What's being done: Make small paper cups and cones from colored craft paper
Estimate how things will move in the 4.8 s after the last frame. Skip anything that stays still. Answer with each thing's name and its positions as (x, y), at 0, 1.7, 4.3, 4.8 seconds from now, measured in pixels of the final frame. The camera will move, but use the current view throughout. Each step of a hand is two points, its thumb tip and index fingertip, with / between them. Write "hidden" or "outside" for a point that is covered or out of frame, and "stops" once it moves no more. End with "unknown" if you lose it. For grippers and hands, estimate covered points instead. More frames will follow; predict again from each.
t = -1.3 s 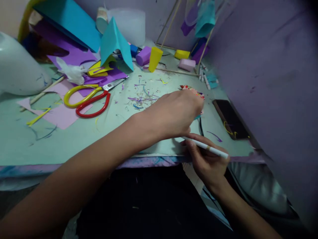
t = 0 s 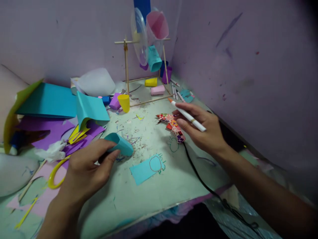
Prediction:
teal paper cone: (120, 145) (160, 156) (161, 169) (161, 169)
white marker with orange tip: (189, 117) (153, 106) stops
left hand: (117, 151)/(118, 150) (136, 176)/(146, 170) unknown
right hand: (177, 120)/(174, 105) (168, 168)/(156, 140) (166, 166)/(151, 153) (166, 166)/(153, 157)

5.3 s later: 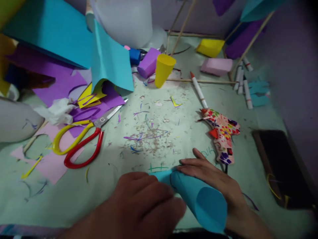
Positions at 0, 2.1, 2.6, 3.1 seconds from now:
teal paper cone: (199, 198) (185, 170) (203, 172) (192, 170)
right hand: (191, 189)/(180, 171) (204, 187)/(191, 166) (227, 203)/(211, 192) (230, 200)/(215, 206)

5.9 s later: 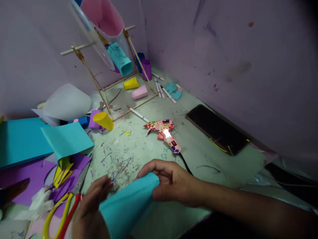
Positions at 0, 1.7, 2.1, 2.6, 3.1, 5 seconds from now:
teal paper cone: (129, 204) (146, 204) (159, 202) (165, 197) (162, 199) (156, 204)
small teal paper strip: hidden (139, 205) (146, 197) hidden hidden (145, 202)
right hand: (150, 205)/(140, 178) (160, 213)/(143, 214) (164, 200)/(157, 208) (173, 191)/(158, 198) (165, 200)/(162, 206) (165, 194)/(135, 180)

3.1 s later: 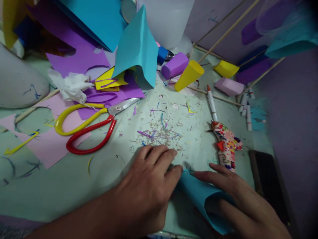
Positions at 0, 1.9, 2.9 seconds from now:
teal paper cone: (206, 200) (199, 199) (208, 198)
right hand: (211, 205)/(201, 205) (200, 194)/(191, 159) (192, 198)/(185, 181)

